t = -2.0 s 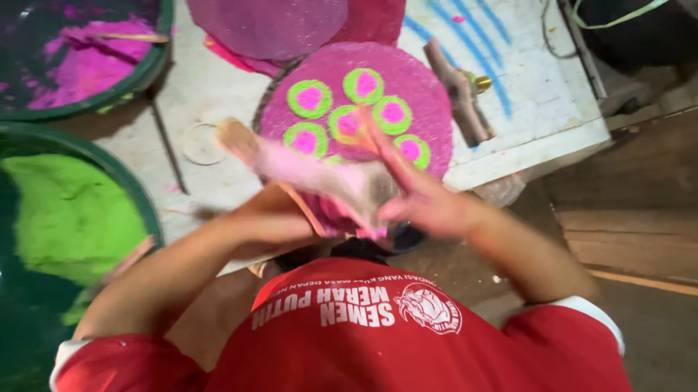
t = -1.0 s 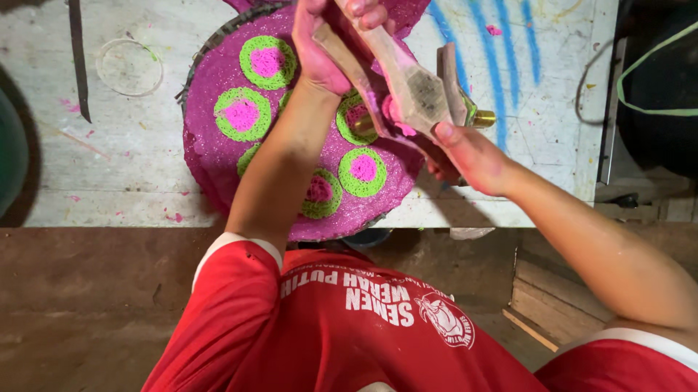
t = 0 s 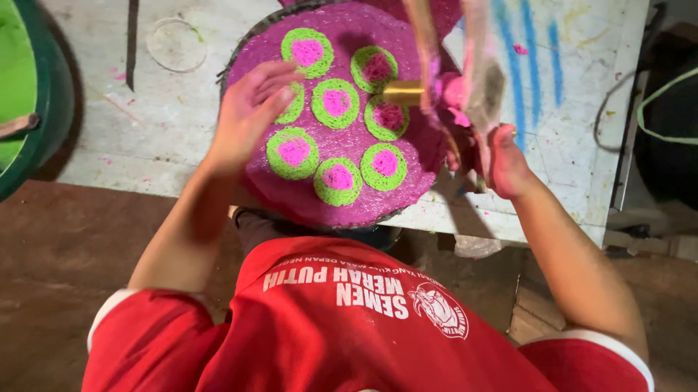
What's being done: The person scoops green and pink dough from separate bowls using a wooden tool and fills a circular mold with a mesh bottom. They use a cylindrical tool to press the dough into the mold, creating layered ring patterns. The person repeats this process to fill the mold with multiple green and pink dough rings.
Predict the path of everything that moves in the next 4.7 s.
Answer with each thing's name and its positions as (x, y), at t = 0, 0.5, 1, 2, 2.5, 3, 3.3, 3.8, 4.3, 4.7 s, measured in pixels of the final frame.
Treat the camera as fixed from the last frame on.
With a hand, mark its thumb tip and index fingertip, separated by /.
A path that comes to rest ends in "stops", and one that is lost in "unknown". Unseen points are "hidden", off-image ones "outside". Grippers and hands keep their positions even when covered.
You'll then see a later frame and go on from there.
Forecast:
wooden dough press with brass nozzle and pink dough: (456, 93) (374, 86) (372, 73) (197, 47) (163, 61) (164, 90) stops
round pink mesh mat with eight dough rings: (336, 111) (336, 111) (336, 111) (336, 111) (336, 111) (336, 111) (349, 123) (364, 119) (419, 84) (593, 32)
left hand: (288, 89)/(292, 61) outside outside (138, 183)/(120, 164) (139, 202)/(92, 161) (166, 153)/(167, 129) (257, 109)/(246, 73) (268, 100)/(253, 85) (343, 24)/(340, 10) outside
right hand: (511, 130)/(441, 128) (415, 102)/(403, 131) (409, 96)/(400, 124) (216, 111)/(224, 119) (138, 147)/(176, 91) (251, 166)/(261, 138) (446, 135)/(463, 126) (454, 117)/(472, 100) (548, 70)/(547, 74) outside

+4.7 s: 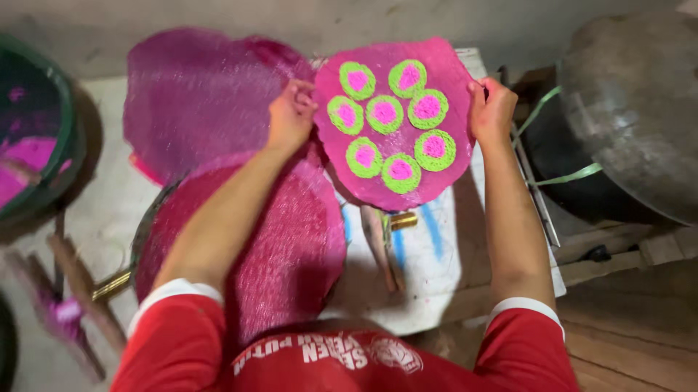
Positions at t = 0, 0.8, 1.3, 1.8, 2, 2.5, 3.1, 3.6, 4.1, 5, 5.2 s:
wooden dough press with brass nozzle and green dough: (381, 234) (381, 234) (339, 221) (312, 240) (282, 259) (282, 259) (308, 248) outside outside outside outside
round pink mesh mat with eight dough rings: (390, 120) (364, 120) stops
round dark pink mesh mat: (245, 250) (245, 250) (236, 224) (225, 253) (211, 262) (211, 258) (151, 308) stops
left hand: (310, 103)/(312, 87) (141, 314)/(97, 311) (167, 323)/(166, 307) (140, 355)/(146, 338) (136, 367)/(139, 335) (166, 372)/(149, 344) outside outside outside outside outside
right hand: (471, 82)/(474, 85) (340, 249)/(366, 203) (339, 265)/(360, 228) (336, 260)/(357, 228) (304, 254)/(315, 237) (278, 234)/(290, 223) (334, 283)/(346, 260) outside outside outside outside

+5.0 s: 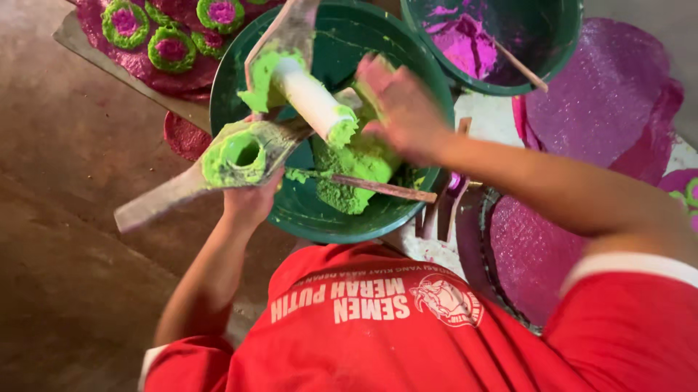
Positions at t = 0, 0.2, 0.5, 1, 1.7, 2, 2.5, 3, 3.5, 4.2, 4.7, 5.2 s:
wooden dough press with brass nozzle and green dough: (256, 136) (267, 161) (263, 136) (250, 139) (255, 145) (249, 133) (331, 139) (288, 106) (292, 68) (339, 111) (334, 125) (317, 118)
wooden spatula with green dough: (371, 186) (371, 186) (371, 186) (360, 154) (356, 164) (388, 190) (455, 155) (431, 138) (415, 124) (493, 120) (508, 139) (532, 130)
lump of green dough: (360, 158) (386, 135) (393, 125) (442, 153) stops
left hand: (284, 166)/(266, 133) (297, 175)/(264, 144) (295, 153)/(283, 136) (281, 147)/(252, 118) (288, 138)/(261, 112) (281, 140)/(251, 112) (352, 147)/(342, 92) (324, 127)/(304, 88) (330, 72)/(315, 42) (369, 137)/(357, 95) (356, 151)/(346, 109) (334, 124)/(329, 75)
right hand: (362, 130)/(359, 76) (350, 176)/(342, 139) (334, 158)/(325, 123) (395, 157)/(386, 153) (381, 174)/(358, 160) (424, 191)/(399, 182) (481, 158)/(464, 148) (472, 162)/(450, 139) (412, 146)/(403, 112) (415, 136)/(413, 126) (437, 158)/(434, 150) (492, 148)/(479, 129)

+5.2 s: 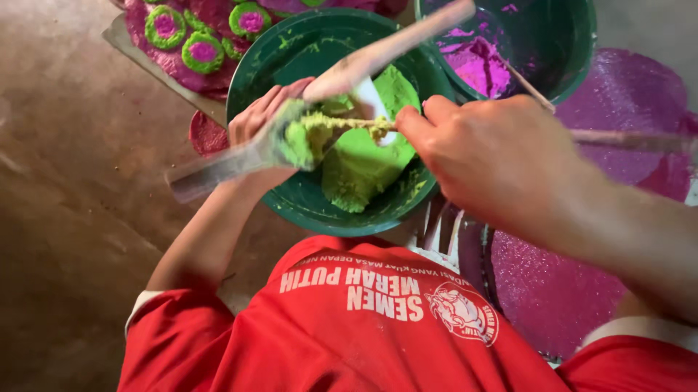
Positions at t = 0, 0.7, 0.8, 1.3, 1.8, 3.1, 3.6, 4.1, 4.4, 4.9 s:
wooden dough press with brass nozzle and green dough: (297, 125) (285, 98) (284, 83) (287, 63) (290, 108) (341, 125) (517, 243) (576, 305) (610, 292) (670, 328)
wooden spatula with green dough: (480, 132) (343, 109) (347, 146) (358, 155) (416, 83) (429, 165) stops
thin white ring mold: hidden hidden hidden hidden hidden hidden (491, 177) (491, 177) (491, 177) (461, 168)
left hand: (311, 130)/(303, 85) (303, 93)/(277, 62) (306, 92)/(277, 56) (297, 87)/(282, 57) (290, 157)/(299, 124) (335, 173)/(352, 144) (475, 262)/(486, 232) (574, 326)/(569, 296) (527, 238)/(543, 215) (459, 157)/(461, 154)
right hand: (445, 149)/(434, 132) (369, 142)/(348, 96) (356, 157)/(338, 118) (371, 168)/(356, 139) (430, 103)/(420, 68) (446, 142)/(466, 79) (604, 290)/(651, 263) (619, 345)/(638, 282) (594, 350)/(588, 302) (612, 352)/(615, 332)

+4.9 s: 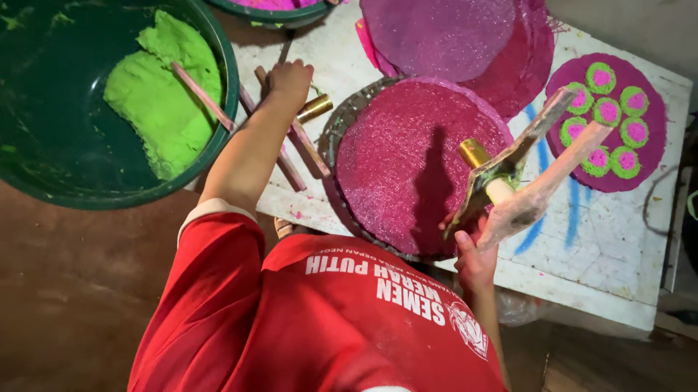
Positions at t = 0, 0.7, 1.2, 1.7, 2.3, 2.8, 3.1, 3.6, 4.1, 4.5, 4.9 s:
wooden dough press with brass nozzle and green dough: (502, 191) (456, 169) (447, 174) (453, 176) (469, 171) (398, 189) (410, 167) (386, 156) (373, 141) (427, 163) (529, 175)
thin white ring mold: (305, 94) (304, 138) (293, 152) (256, 146) (364, 169) (357, 173) (357, 173) (357, 173) (357, 173) (357, 173) (364, 172)
left hand: (301, 83)/(305, 78) (313, 118)/(301, 109) (290, 127)/(282, 125) (276, 154)/(257, 132) (350, 201)/(366, 192) (311, 97)/(377, 84) (331, 106)/(351, 95) (304, 103)/(317, 98) (286, 73)/(307, 84) (345, 115)/(368, 106) (365, 203)/(358, 138)
right hand: (457, 235)/(461, 213) (420, 213)/(428, 195) (414, 217)/(413, 202) (420, 216)/(422, 197) (456, 222)/(438, 190) (451, 210)/(407, 223) (453, 175)/(433, 212) (418, 167)/(427, 209) (399, 160)/(412, 189) (474, 176)/(463, 211) (573, 214)/(497, 218)

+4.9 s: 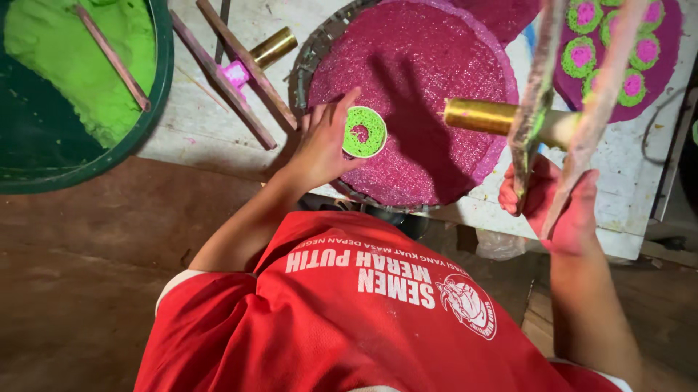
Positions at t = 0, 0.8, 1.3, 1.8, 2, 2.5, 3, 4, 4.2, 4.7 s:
wooden dough press with brass nozzle and green dough: (556, 128) (426, 89) (389, 65) (388, 50) (387, 67) (537, 89) (581, 157) (14, 358) outside outside
thin white ring mold: (362, 132) (368, 89) (368, 89) (368, 89) (368, 89) (365, 81) (412, 47) (287, 90) (287, 90) hidden
left hand: (364, 164)/(352, 87) outside outside outside outside (383, 101)/(349, 36) (430, 91)/outside outside/(34, 284) outside outside
right hand: (605, 176)/(512, 178) (473, 91)/(447, 133) (426, 69)/(441, 118) (420, 64)/(432, 90) (422, 74)/(441, 113) (564, 137)/(498, 137) (576, 218)/(523, 189) outside/(74, 307) outside outside

